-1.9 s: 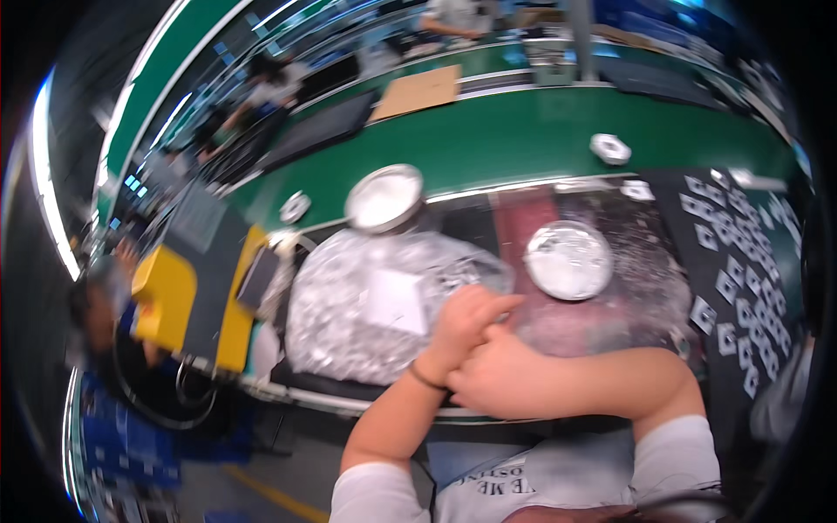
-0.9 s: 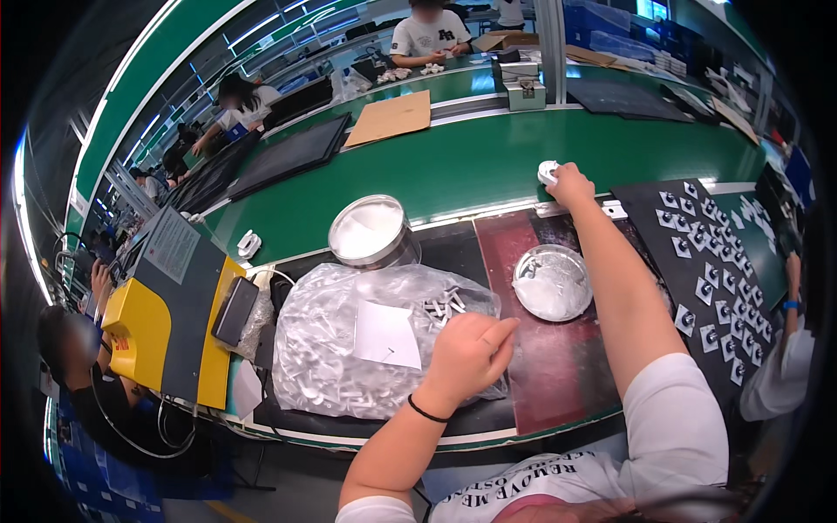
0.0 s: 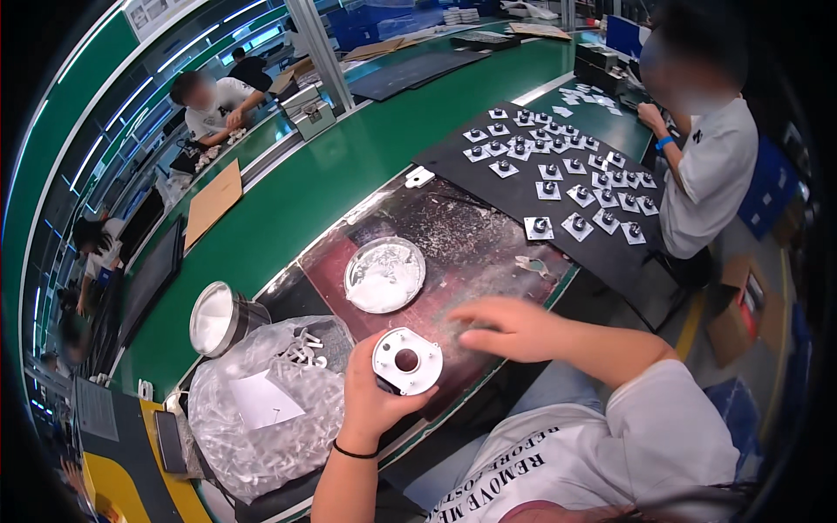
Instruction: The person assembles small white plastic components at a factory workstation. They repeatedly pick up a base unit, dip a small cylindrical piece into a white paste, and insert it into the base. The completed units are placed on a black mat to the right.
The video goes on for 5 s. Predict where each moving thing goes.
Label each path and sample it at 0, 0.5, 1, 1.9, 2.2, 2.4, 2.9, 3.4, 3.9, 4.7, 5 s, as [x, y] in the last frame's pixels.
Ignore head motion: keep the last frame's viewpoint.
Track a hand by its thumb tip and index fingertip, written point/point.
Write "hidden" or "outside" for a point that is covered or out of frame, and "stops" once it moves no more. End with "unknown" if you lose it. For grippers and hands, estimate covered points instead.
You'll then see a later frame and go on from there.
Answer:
white round plastic base: [407, 361] [430, 364] [431, 364] [424, 356] [424, 358] stops
square metal plate with black hub: [539, 228] [539, 228] [533, 222] [452, 351] [437, 333] [430, 347] [426, 355] stops
left hand: [432, 386]/[391, 337] [443, 390]/[421, 345] [442, 389]/[417, 341] [440, 382]/[409, 333] [448, 383]/[407, 335] [453, 380]/[409, 341] [458, 379]/[411, 342] [450, 378]/[411, 341] [449, 383]/[406, 336] [321, 363]/[316, 350] [312, 364]/[311, 351]
right hand: [464, 339]/[453, 320] [530, 268]/[534, 235] [531, 248]/[531, 225] [460, 329]/[456, 332] [449, 325]/[451, 330] [443, 344]/[443, 337] [440, 357]/[445, 341] [455, 365]/[433, 356] [468, 347]/[434, 337] [470, 307]/[453, 306] [468, 310]/[453, 310]

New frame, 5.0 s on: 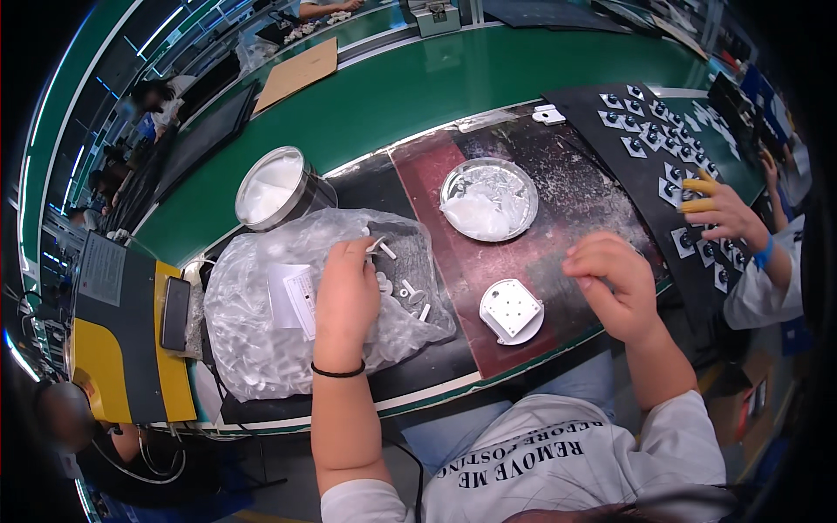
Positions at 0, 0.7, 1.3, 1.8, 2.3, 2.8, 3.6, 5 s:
small white plastic pin with round head: [374, 246] [429, 252] [475, 220] [518, 182] [515, 181] [516, 183] [520, 170] [504, 256]
left hand: [373, 270]/[376, 254] [423, 272]/[410, 275] [452, 282]/[449, 263] [452, 288]/[456, 275] [454, 292]/[460, 281] unknown
right hand: [581, 278]/[570, 271] [505, 295]/[492, 277] [476, 237]/[462, 217] [522, 189]/[520, 182] [519, 192]/[519, 188] [519, 195]/[520, 192] [521, 194]/[516, 190] [515, 294]/[496, 286]

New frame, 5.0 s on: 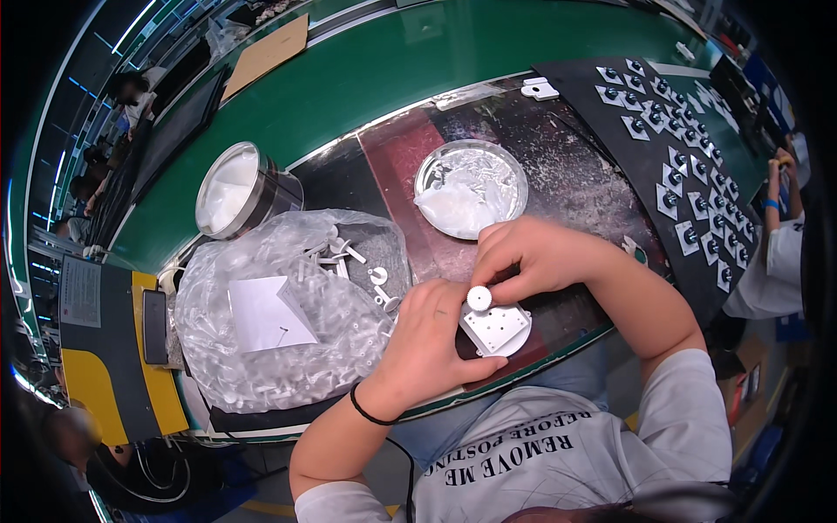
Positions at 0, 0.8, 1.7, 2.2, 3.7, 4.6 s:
white round plastic base: [496, 326] [473, 315] [332, 62] stops
square metal plate with black hub: [496, 323] [472, 316] [329, 50] stops
small white plastic pin with round head: [479, 298] [444, 303] [331, 39] stops
left hand: [492, 359]/[473, 288] [479, 349]/[458, 270] [471, 307]/[421, 244] [459, 300]/[432, 233] [411, 286]/[401, 257] [410, 286]/[404, 256]
right hand: [500, 300]/[479, 291] [505, 290]/[477, 261] [452, 67]/[454, 68] [479, 120]/[470, 109] [593, 160]/[596, 126] [524, 126]/[510, 104]

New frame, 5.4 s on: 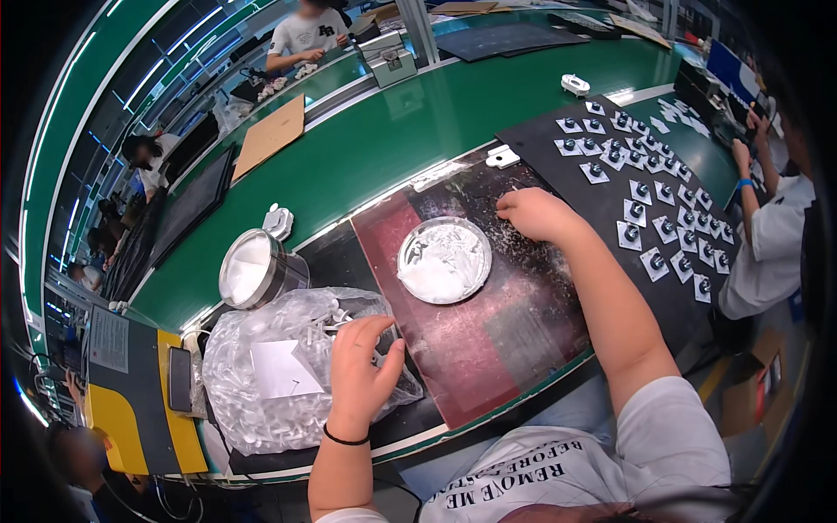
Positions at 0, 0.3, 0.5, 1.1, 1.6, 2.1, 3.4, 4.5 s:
white round plastic base: [574, 85] [574, 85] [574, 85] [574, 85] [574, 85] [574, 85] [479, 106] [487, 404]
right hand: [506, 214]/[503, 210] [521, 205]/[506, 197] [517, 205]/[488, 185] [515, 203]/[483, 178] [508, 228]/[491, 222] [514, 203]/[496, 189] [477, 139]/[483, 131] [579, 368]/[571, 330]

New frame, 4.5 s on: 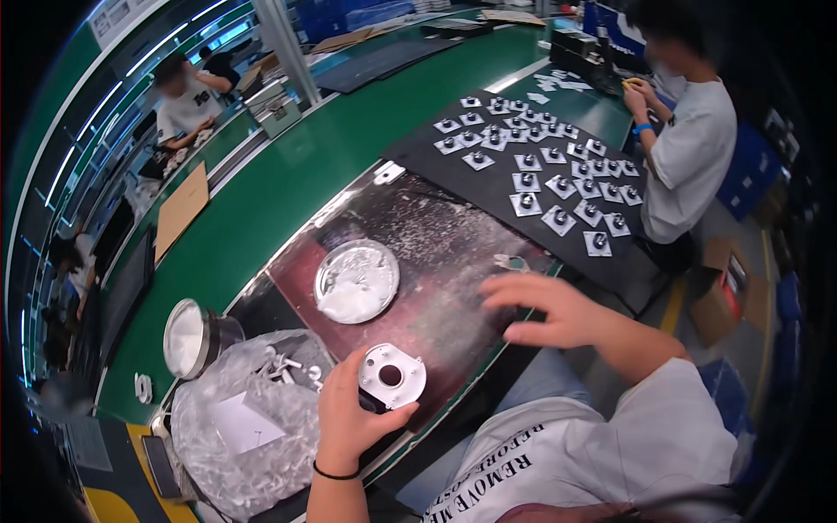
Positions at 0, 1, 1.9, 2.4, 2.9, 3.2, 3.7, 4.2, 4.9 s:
square metal plate with black hub: [598, 243] [587, 244] [397, 373] stops
left hand: [411, 404]/[367, 351] [407, 402]/[365, 351] [413, 402]/[382, 353] [414, 399]/[382, 352] [411, 397]/[379, 347] [411, 398]/[381, 348] [412, 401]/[382, 348] [411, 399]/[380, 351] [367, 389]/[326, 345]
right hand: [509, 336]/[488, 306] [578, 292]/[582, 254] [411, 373]/[377, 362] [402, 370]/[379, 344] [425, 379]/[392, 369] [424, 385]/[395, 375] [424, 387]/[398, 378] [425, 384]/[398, 377] [421, 384]/[405, 377]

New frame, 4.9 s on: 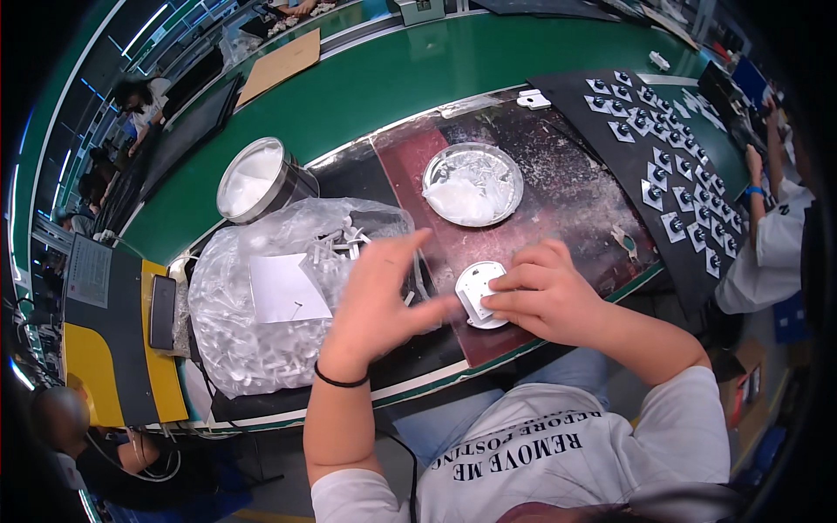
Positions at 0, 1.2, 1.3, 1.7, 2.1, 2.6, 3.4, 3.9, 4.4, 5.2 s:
small white plastic pin with round head: hidden [418, 239] [422, 236] [469, 146] [472, 164] [472, 169] [482, 265] [486, 261] stops
left hand: [445, 301]/[423, 235] [415, 270]/[411, 259] [425, 273]/[426, 258] [431, 275]/[439, 264] [430, 278]/[439, 269] [435, 280]/[441, 271] [492, 336]/[469, 264] [491, 333]/[469, 267] unknown
right hand: [504, 318]/[493, 304] [427, 268]/[409, 246] [434, 251]/[421, 230] [485, 154]/[483, 145] [483, 166]/[479, 161] [482, 170]/[484, 168] [489, 280]/[481, 266] stops

